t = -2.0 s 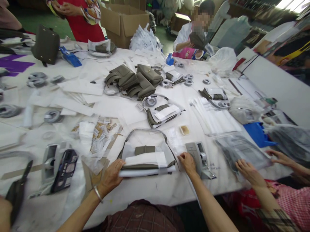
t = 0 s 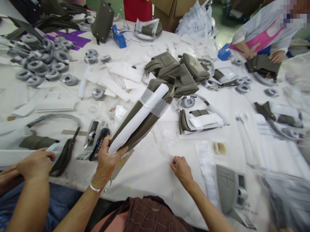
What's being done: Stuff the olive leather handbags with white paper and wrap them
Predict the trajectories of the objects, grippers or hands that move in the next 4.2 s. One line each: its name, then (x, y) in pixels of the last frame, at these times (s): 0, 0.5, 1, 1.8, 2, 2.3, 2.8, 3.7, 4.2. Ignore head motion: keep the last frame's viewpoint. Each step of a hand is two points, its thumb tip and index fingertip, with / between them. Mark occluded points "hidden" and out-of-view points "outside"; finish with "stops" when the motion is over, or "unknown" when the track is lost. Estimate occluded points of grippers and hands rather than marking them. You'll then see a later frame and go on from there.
olive leather handbag with white wrapping: (140, 119) (186, 170) (172, 182) (161, 174) (162, 172) (162, 172) (171, 170) (172, 148) (167, 134)
left hand: (125, 145)/(116, 140) (140, 171)/(146, 169) (149, 179)/(153, 178) (139, 177)/(145, 175) (139, 174)/(147, 173) (140, 174)/(147, 172) (146, 166)/(153, 164) (145, 154)/(145, 146) (142, 148)/(139, 138)
right hand: (173, 165)/(173, 165) (170, 168)/(171, 167) (157, 214)/(161, 215) (171, 148)/(171, 150) (167, 148)/(170, 145) (168, 143)/(170, 145) (156, 155)/(157, 158) (164, 157)/(165, 154) unknown

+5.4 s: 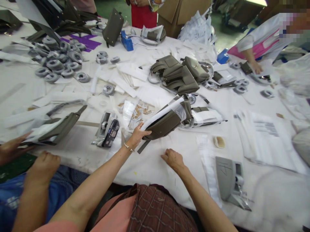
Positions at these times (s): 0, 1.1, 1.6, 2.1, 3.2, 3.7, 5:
olive leather handbag with white wrapping: (165, 121) (180, 151) (176, 155) (173, 158) (173, 156) (174, 157) (173, 159)
left hand: (152, 132)/(147, 123) (153, 155)/(159, 151) (152, 157)/(157, 154) (152, 159)/(158, 158) (153, 158)/(157, 157) stops

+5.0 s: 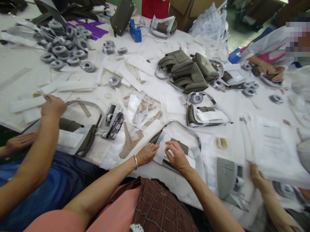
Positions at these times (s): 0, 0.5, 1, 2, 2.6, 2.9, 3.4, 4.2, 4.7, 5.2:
left hand: (154, 153)/(159, 151) (154, 153)/(161, 151) (154, 153)/(161, 151) (156, 161)/(162, 150) (152, 161)/(161, 156) (156, 167)/(161, 155) (157, 151)/(162, 151) (159, 144)/(165, 143) (158, 142)/(166, 141) (159, 150)/(167, 148)
right hand: (168, 151)/(165, 152) (161, 146)/(160, 143) (159, 141)/(157, 142) (162, 162)/(159, 154) (161, 163)/(159, 156) (162, 163)/(160, 157) (159, 174)/(158, 173) unknown

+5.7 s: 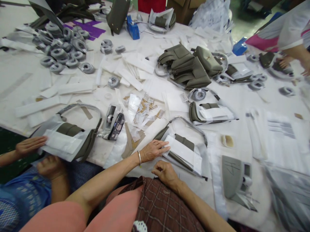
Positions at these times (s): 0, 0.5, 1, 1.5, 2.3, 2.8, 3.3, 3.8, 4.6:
left hand: (163, 154)/(169, 148) (164, 155)/(168, 153) (161, 159)/(166, 156) (162, 157)/(165, 155) (163, 152)/(163, 146) (164, 153)/(165, 149) (165, 159)/(166, 153) (163, 159)/(165, 154) (161, 154)/(164, 151)
right hand: (153, 170)/(155, 174) (156, 170)/(158, 174) (159, 163)/(161, 167) (158, 172)/(161, 177) (166, 147)/(167, 150) (166, 147)/(167, 150) (165, 146)/(167, 147) (194, 146)/(194, 145) (250, 196)/(245, 197)

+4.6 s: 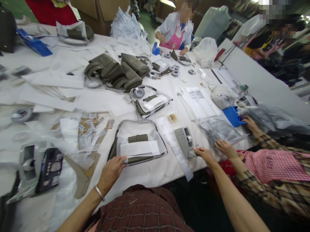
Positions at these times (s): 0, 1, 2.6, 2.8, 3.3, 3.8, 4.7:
left hand: (123, 164)/(126, 158) (128, 166)/(128, 160) (129, 164)/(128, 160) (129, 163)/(128, 159) (128, 164)/(128, 159) (115, 161)/(116, 156) (123, 168)/(121, 165)
right hand: (194, 149)/(194, 152) (168, 162)/(172, 165) (123, 153)/(125, 151) (125, 146)/(127, 140) (128, 149)/(129, 147) (134, 155)/(137, 154) (138, 166)/(138, 166)

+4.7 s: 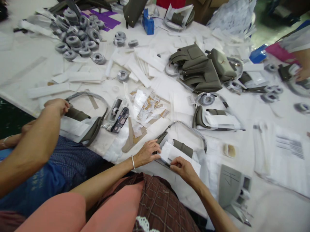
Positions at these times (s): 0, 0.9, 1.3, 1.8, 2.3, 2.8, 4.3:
olive leather handbag with white wrapping: (180, 157) (179, 158) (179, 156) (180, 152) (179, 150) stops
left hand: (160, 157)/(160, 154) (156, 160)/(156, 159) (150, 163)/(159, 157) (155, 145)/(162, 143) (162, 138)/(165, 138) (158, 141)/(161, 140) (164, 141)/(163, 140)
right hand: (172, 167)/(172, 166) (168, 165)/(168, 168) (198, 184)/(202, 176) (210, 171)/(204, 171) (203, 166)/(198, 163) (203, 165)/(198, 162) (197, 158)/(193, 160)

